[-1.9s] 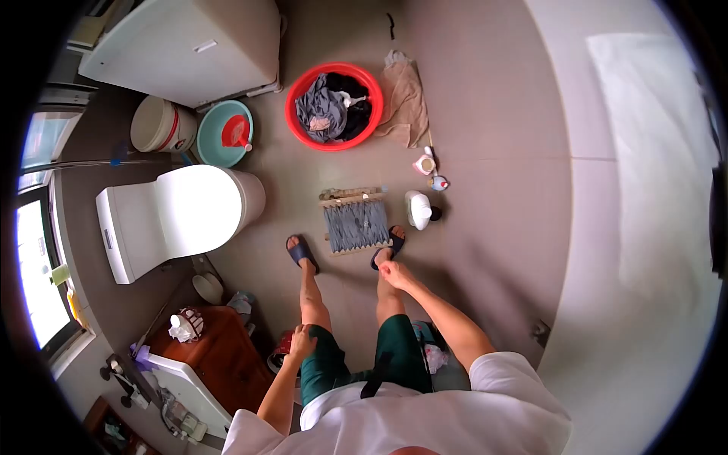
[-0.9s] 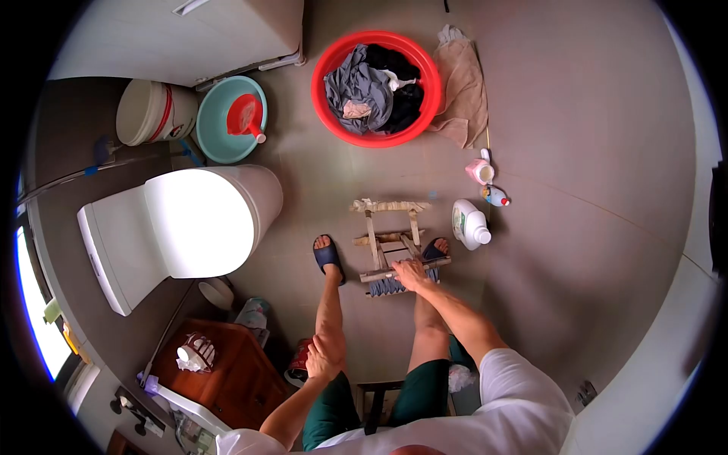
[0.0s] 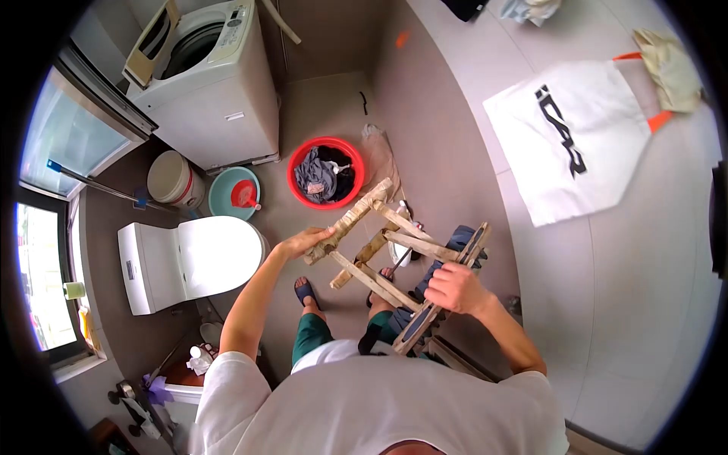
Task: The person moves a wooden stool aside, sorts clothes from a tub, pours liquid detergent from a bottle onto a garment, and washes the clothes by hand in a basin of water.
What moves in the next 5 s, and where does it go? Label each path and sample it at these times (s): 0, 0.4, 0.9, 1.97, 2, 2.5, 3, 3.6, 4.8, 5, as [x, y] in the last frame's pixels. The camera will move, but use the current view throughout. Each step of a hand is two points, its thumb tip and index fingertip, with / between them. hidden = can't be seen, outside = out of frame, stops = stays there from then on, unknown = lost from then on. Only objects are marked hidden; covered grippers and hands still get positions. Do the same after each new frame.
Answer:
wooden folding stool: [398, 264] [405, 281] [426, 258] [436, 243] [437, 243] [437, 251] [449, 261] [451, 260] [450, 270] [450, 266]
left hand: [334, 228]/[333, 237] [331, 253]/[335, 257] [325, 267]/[323, 257] [292, 217]/[313, 222] [292, 216]/[313, 221] [301, 237]/[321, 237] [304, 240]/[325, 240] [303, 238]/[325, 239] [317, 246]/[350, 252] [324, 249]/[348, 255]
right hand: [434, 293]/[441, 293] [461, 309]/[463, 308] [469, 304]/[462, 279] [485, 294]/[492, 256] [485, 295]/[492, 256] [477, 313]/[488, 271] [487, 343]/[499, 294] [499, 371]/[512, 309] [506, 317]/[511, 271] [500, 311]/[511, 275]

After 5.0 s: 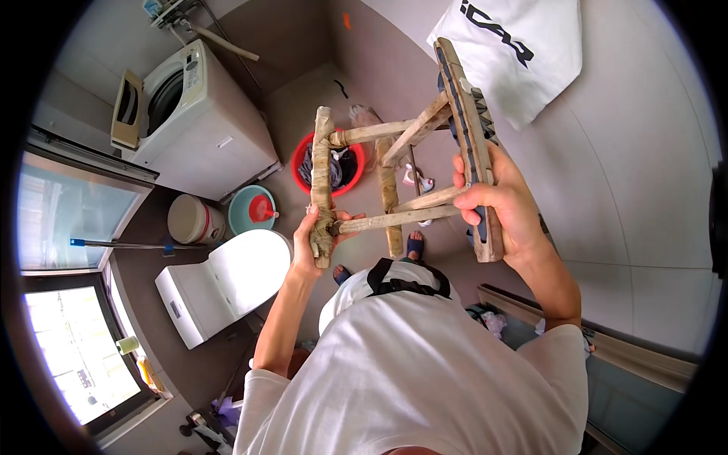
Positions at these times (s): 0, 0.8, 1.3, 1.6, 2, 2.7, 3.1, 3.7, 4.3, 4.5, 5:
wooden folding stool: [404, 168] [392, 162] [382, 152] [377, 150] [361, 177] [359, 172] [388, 155] [388, 226] [428, 217] stops
left hand: [312, 204]/[337, 204] [302, 181]/[320, 181] [307, 230]/[311, 201] [299, 233]/[305, 198] [321, 169]/[321, 162] [322, 172]/[319, 174] [334, 196]/[337, 198] [315, 165]/[282, 125] [296, 161]/[296, 131] [300, 158]/[312, 130] [303, 162]/[310, 126]
right hand: [462, 191]/[464, 156] [449, 102]/[446, 106] [468, 152]/[455, 116] [478, 194]/[465, 137] [489, 266]/[475, 174] [529, 197]/[487, 128] [331, 252]/[299, 219] [343, 175]/[342, 147] [335, 179]/[349, 165] stops

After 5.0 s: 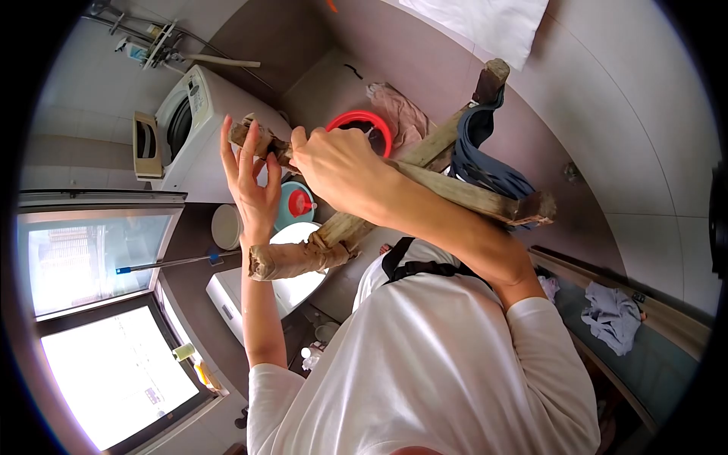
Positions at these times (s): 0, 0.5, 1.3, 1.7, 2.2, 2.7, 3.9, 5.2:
wooden folding stool: [412, 182] [407, 179] [421, 185] [425, 191] [427, 190] [410, 168] [395, 202] [396, 201]
left hand: [269, 156]/[260, 122] [273, 158]/[257, 117] [279, 163]/[264, 121] [285, 172]/[248, 138] [313, 197]/[278, 135] [301, 175]/[269, 124] [406, 237]/[403, 228] [398, 205]/[395, 193]
right hand: [301, 161]/[315, 143] [297, 165]/[312, 150] [307, 173]/[324, 156] [314, 184]/[328, 165] [325, 182]/[333, 162] [329, 153]/[338, 138] [403, 159]/[405, 166] [438, 195]/[436, 188]

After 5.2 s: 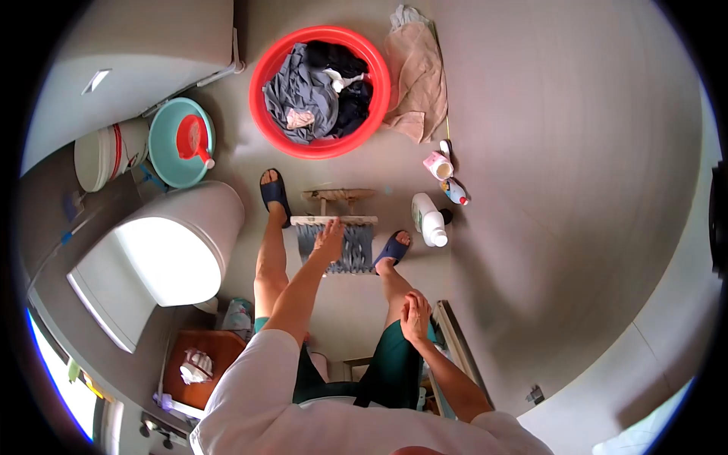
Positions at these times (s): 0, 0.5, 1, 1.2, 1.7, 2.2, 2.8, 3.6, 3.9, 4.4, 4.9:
wooden folding stool: [336, 233] [333, 225] [337, 223] [338, 215] [332, 205] stops
red water scoop: [192, 138] [192, 138] [192, 138] [192, 138] [192, 138] [192, 138] [190, 142] [177, 122] [153, 128] [134, 309] [244, 280]
left hand: [337, 247]/[341, 223] [339, 233]/[342, 211] [352, 234]/[351, 217] [348, 234]/[349, 223] [347, 224]/[353, 217] [338, 202]/[334, 181] [201, 168]/[191, 165] [200, 155]/[203, 153] [186, 169]/[191, 163] [185, 322]/[180, 310] [258, 283]/[261, 278]
right hand: [404, 308]/[408, 297] [402, 239]/[400, 225] [433, 158]/[433, 148] [430, 136]/[431, 127] [419, 162]/[421, 155] [421, 187]/[424, 179] [433, 177]/[440, 168] [411, 166]/[416, 160] [402, 155]/[410, 145] [393, 118]/[394, 112] [421, 115]/[426, 116]

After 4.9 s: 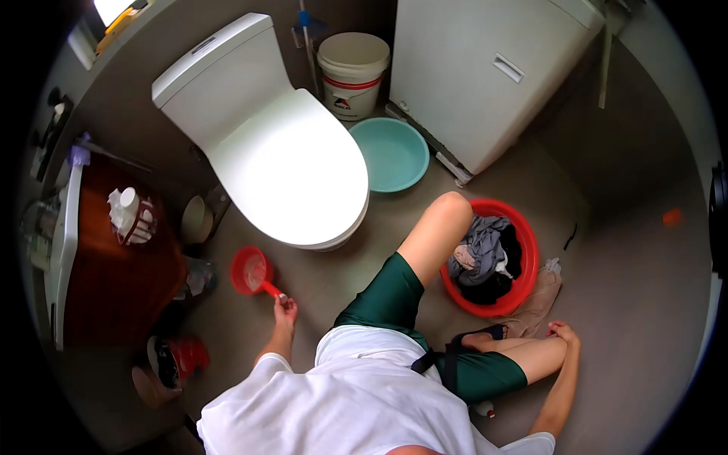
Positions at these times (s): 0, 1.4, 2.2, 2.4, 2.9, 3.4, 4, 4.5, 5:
red water scoop: [253, 272] hidden [271, 237] stops
teal plastic basin: [389, 155] [389, 155] [413, 181] stops
large red plastic tub: [489, 257] [490, 258] [498, 254] [499, 256] [482, 263] [472, 266] stops
left hand: [271, 292]/[279, 294] [414, 211]/[410, 205] [425, 208]/[428, 202] [462, 185]/[465, 181] [457, 287]/[468, 283] [485, 270]/[502, 256] [507, 262]/[520, 247] [504, 249]/[511, 246] [457, 261]/[472, 251]
right hand: [548, 324]/[547, 328] [459, 306]/[459, 298] [465, 286]/[466, 287] [499, 294]/[500, 293] [518, 316]/[518, 314] [519, 276]/[530, 272] [499, 273]/[513, 279] [495, 269]/[498, 275] [461, 273]/[474, 272]

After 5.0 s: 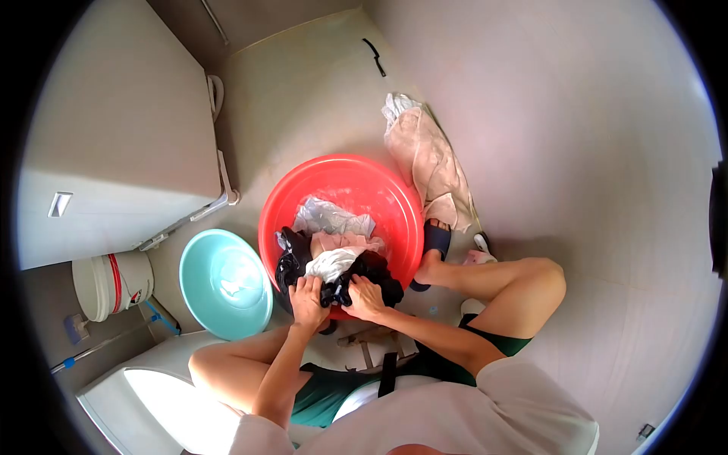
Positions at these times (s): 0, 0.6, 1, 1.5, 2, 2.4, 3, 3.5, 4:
pile of grey and black clothes: [337, 273] [339, 246] [340, 246] [339, 263] stops
pale pink and white garment: [337, 227] [337, 227] [333, 199] [369, 230] [366, 259] [352, 259] [301, 261] [231, 285] [231, 285]
left hand: [328, 303]/[322, 283] [325, 244]/[322, 235] [331, 241]/[327, 228] [352, 258]/[351, 250] [356, 283]/[352, 278] [305, 272]/[309, 259] [270, 281]/[260, 279] [264, 302]/[270, 298] [264, 297]/[267, 292]
right hand: [344, 304]/[349, 285] [349, 223]/[355, 205] [351, 205]/[356, 202] [372, 223]/[371, 218] [363, 293]/[367, 266] [368, 282]/[355, 257] [286, 299]/[279, 301] [256, 308]/[258, 297] [365, 291]/[360, 291]

